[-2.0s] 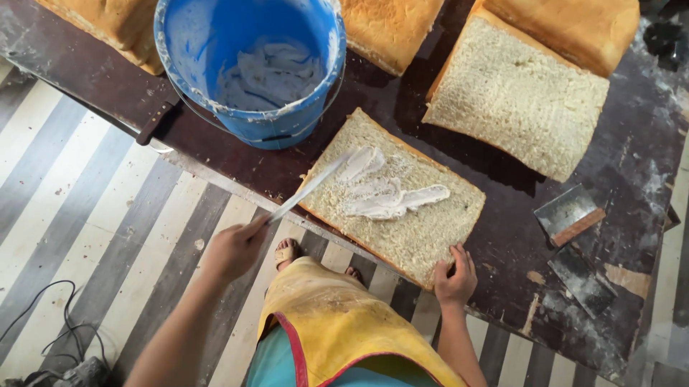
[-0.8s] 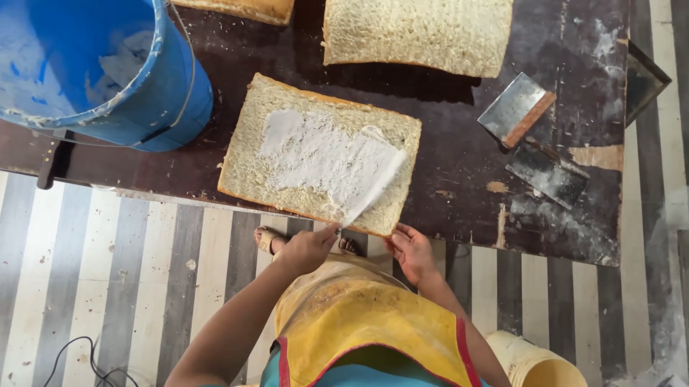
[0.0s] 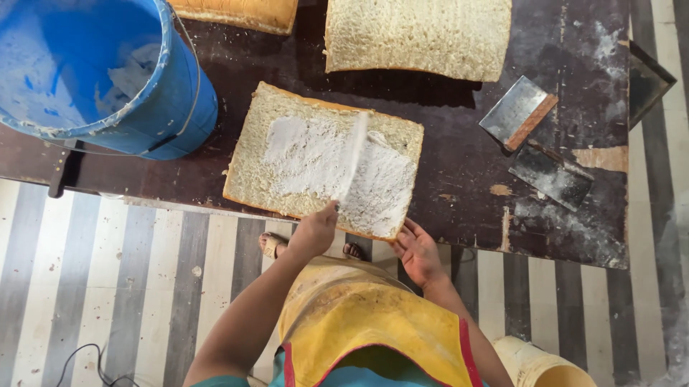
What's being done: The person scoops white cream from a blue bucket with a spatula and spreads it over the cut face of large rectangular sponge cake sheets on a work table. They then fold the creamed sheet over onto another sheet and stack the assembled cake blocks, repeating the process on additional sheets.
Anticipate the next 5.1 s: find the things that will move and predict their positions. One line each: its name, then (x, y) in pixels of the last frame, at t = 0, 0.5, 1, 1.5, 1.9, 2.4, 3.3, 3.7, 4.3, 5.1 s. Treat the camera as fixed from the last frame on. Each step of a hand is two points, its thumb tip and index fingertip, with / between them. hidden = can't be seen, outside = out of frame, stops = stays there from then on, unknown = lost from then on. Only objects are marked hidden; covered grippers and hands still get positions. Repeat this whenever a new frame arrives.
metal spatula with black handle: (350, 170) (334, 185) (245, 174) (262, 158) (227, 120) (253, 206) (217, 207) (270, 186) (258, 240) (289, 245)
left hand: (337, 212)/(336, 201) (305, 237)/(306, 222) (240, 228)/(236, 218) (227, 210)/(230, 185) (210, 173)/(207, 150) (218, 260)/(219, 237) (201, 258)/(193, 242) (260, 235)/(265, 222) (237, 306)/(242, 291) (254, 284)/(261, 270)
right hand: (406, 232)/(401, 217) (402, 227)/(400, 212) (400, 223)/(403, 208) (398, 223)/(402, 208) (395, 229)/(401, 213) (412, 222)/(416, 209) (398, 210)/(394, 200) (404, 201)/(391, 201) (407, 200)/(396, 199) (406, 199)/(401, 208)

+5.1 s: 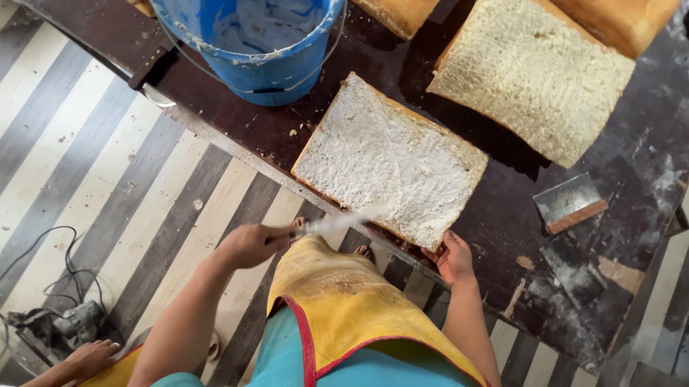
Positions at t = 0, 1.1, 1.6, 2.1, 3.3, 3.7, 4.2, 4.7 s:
metal spatula with black handle: (334, 223) (340, 230) (384, 196) (312, 49) outside (377, 138) (393, 170) (393, 158)
left hand: (288, 243)/(298, 233) (290, 251)/(295, 243) (341, 230)/(347, 224) (266, 119)/(263, 90) (219, 107)/(227, 73) (340, 182)/(341, 165) (357, 206)/(363, 191) (366, 196)/(368, 184)
right hand: (448, 229)/(439, 235) (450, 230)/(438, 227) (452, 230)/(439, 226) (465, 243)/(462, 235) (469, 244)/(470, 240) stops

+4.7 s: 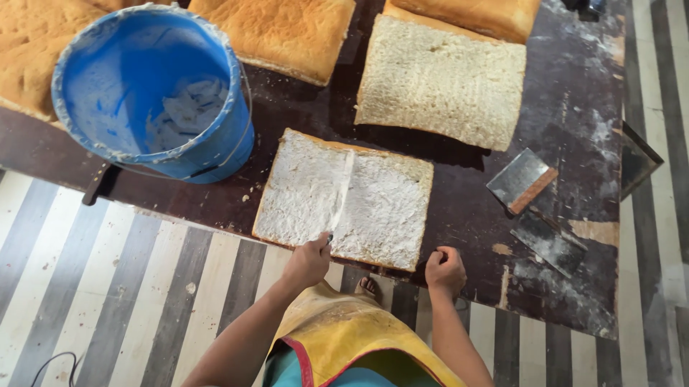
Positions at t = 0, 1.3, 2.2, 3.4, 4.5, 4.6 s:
metal spatula with black handle: (341, 202) (389, 232) (246, 191) (129, 147) stops
top sponge cake sheet: (441, 82) (441, 82) (441, 82) (441, 82) (438, 44) (429, 49)
left hand: (327, 246)/(328, 233) (343, 261)/(358, 249) (219, 233)/(214, 220) (395, 97)/(397, 66) (352, 23)/(358, 14) (338, 37)/(340, 27)
right hand: (440, 252)/(441, 249) (407, 269)/(424, 259) (418, 268)/(430, 260) (506, 163)/(511, 160) (490, 58)/(490, 38) (483, 74)/(484, 51)

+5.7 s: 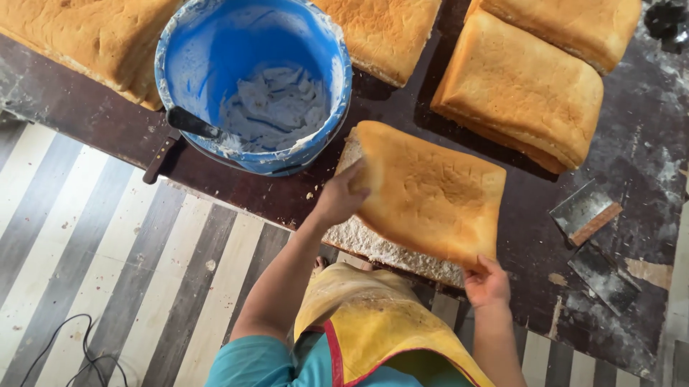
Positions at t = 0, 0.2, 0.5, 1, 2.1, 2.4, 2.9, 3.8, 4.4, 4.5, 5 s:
bottom sponge cake sheet: (382, 245) (382, 245) (382, 245) hidden hidden hidden hidden (459, 182) (454, 183) (451, 181) (458, 197)
top sponge cake sheet: (428, 193) (423, 192) (415, 196) (409, 204) (411, 199) (403, 200) (401, 193) hidden hidden hidden hidden
left hand: (365, 187)/(358, 156) (356, 193)/(343, 168) (338, 207)/(328, 187) (332, 225)/(323, 203) (328, 220)/(325, 201) (343, 185)/(327, 162) (359, 138)/(349, 135) (361, 189)/(355, 176) (373, 194)/(368, 169) (394, 214)/(409, 184) (427, 240)/(452, 236)
right hand: (487, 254)/(485, 246) (488, 260)/(486, 254) (495, 265)/(489, 257) (483, 275)/(481, 268) (473, 267)/(480, 262) (470, 230)/(480, 227) (474, 198)/(467, 194) (503, 262)/(507, 256) (499, 264)/(506, 261) (492, 262)/(498, 259) (504, 276)/(506, 276)

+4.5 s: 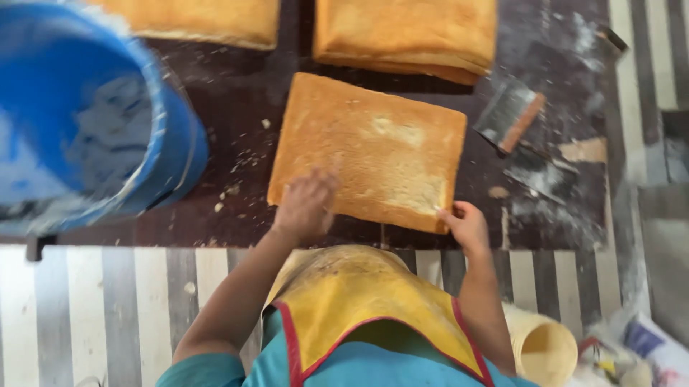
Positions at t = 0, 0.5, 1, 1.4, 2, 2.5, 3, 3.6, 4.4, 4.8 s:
bottom sponge cake sheet: (368, 153) (379, 165) (380, 165) (384, 172) (381, 162) (379, 145) (380, 144) (371, 147) (377, 163) (403, 146)
left hand: (326, 206)/(329, 170) (369, 217)/(392, 204) (384, 224)/(404, 213) (349, 223)/(368, 213) (313, 202)/(312, 201) (343, 204)/(348, 192) (294, 196)/(300, 174) (295, 177)/(277, 160) (301, 151)/(297, 159) (337, 143)/(331, 146)
right hand: (443, 210)/(449, 204) (457, 219)/(460, 218) (459, 172)/(469, 175) (463, 160)/(477, 154) (376, 210)/(377, 190) (368, 205)/(366, 197) (384, 204)/(383, 194) (381, 216)/(376, 203) (437, 205)/(446, 208) (472, 176)/(485, 168)

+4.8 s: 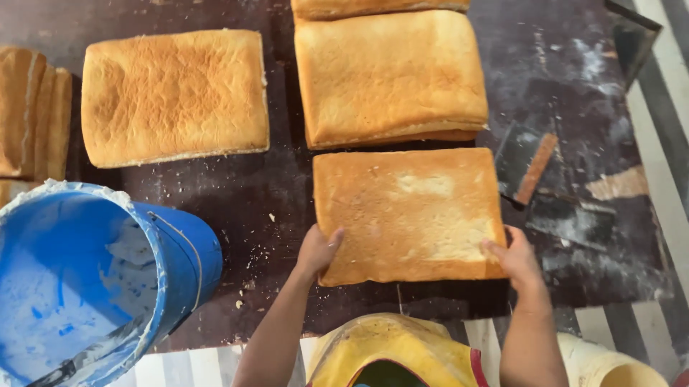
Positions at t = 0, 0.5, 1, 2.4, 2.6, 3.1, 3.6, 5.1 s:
bottom sponge cake sheet: (409, 215) (403, 213) (403, 213) (403, 213) (403, 213) (403, 213) (403, 213) (504, 193)
thick golden sponge cake block: (390, 75) (390, 75) (390, 75) (396, 69) (389, 72) (340, 210) (262, 293) (281, 263)
blue plastic bucket: (99, 282) (99, 282) (43, 263) (90, 196) stops
left hand: (339, 227)/(335, 227) (212, 289)/(208, 293) (161, 296)/(147, 294) (335, 101)/(329, 107) (333, 102)/(327, 99) (260, 252)/(259, 236) (188, 344)/(188, 324) (444, 192)/(422, 188)
right hand: (486, 240)/(500, 228) (393, 197)/(401, 196) (306, 254)/(332, 216) (494, 97)/(490, 96) (481, 96)/(477, 85) (437, 233)/(428, 219) (340, 319)/(348, 288) (564, 217)/(564, 210)

